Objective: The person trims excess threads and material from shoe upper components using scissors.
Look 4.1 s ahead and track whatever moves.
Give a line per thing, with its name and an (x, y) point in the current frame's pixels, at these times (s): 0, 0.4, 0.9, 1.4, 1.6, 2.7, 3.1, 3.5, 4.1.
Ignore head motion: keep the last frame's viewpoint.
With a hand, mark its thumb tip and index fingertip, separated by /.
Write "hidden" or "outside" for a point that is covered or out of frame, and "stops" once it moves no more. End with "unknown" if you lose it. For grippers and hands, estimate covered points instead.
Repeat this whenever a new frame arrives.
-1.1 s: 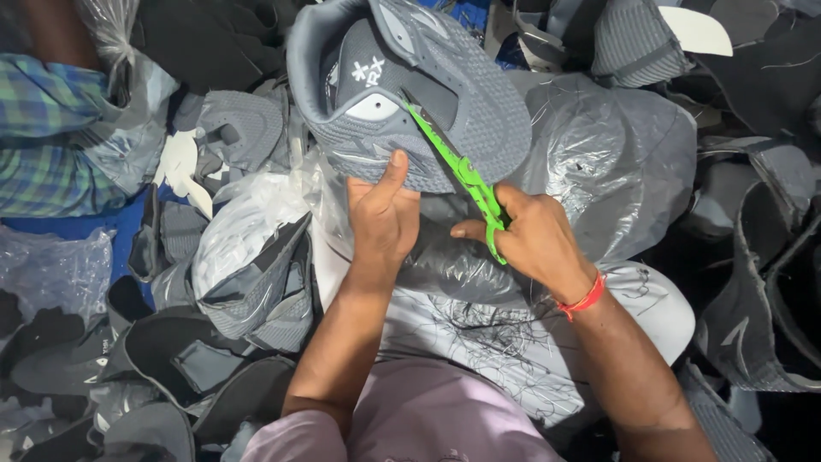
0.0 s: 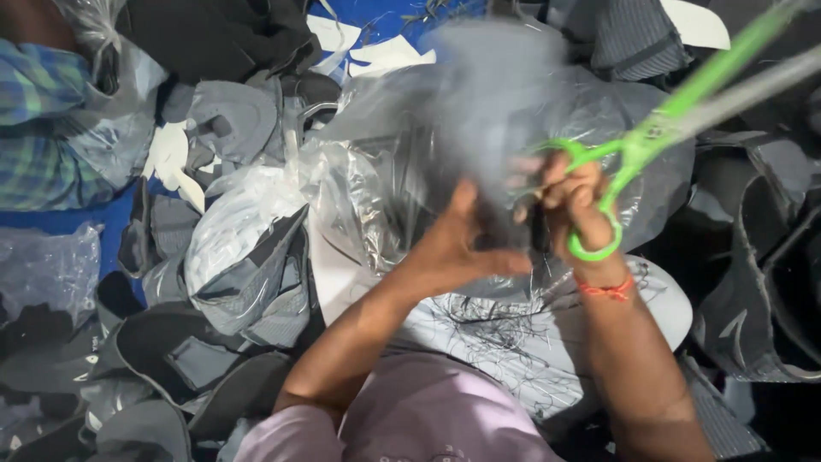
grey shoe upper: (488, 128) (375, 102) (311, 98) (321, 105) (330, 97) (510, 162) (423, 136) (478, 181) (437, 120)
green scissors: (657, 132) (578, 151) (480, 168) (472, 166) (477, 166) (641, 111) (675, 101) (608, 111) (639, 215)
left hand: (512, 250)/(499, 189) (396, 184)/(390, 162) (382, 169)/(378, 153) (416, 172)/(408, 165) (411, 173)/(403, 159) (478, 238)/(477, 189) (414, 205)/(412, 141) (445, 229)/(451, 216) (419, 164)/(428, 112)
right hand: (569, 190)/(555, 176) (514, 198)/(539, 189) (473, 218)/(523, 203) (466, 214)/(511, 208) (469, 213)/(514, 210) (540, 157)/(578, 126) (579, 138)/(603, 129) (536, 155)/(561, 155) (554, 227)/(571, 236)

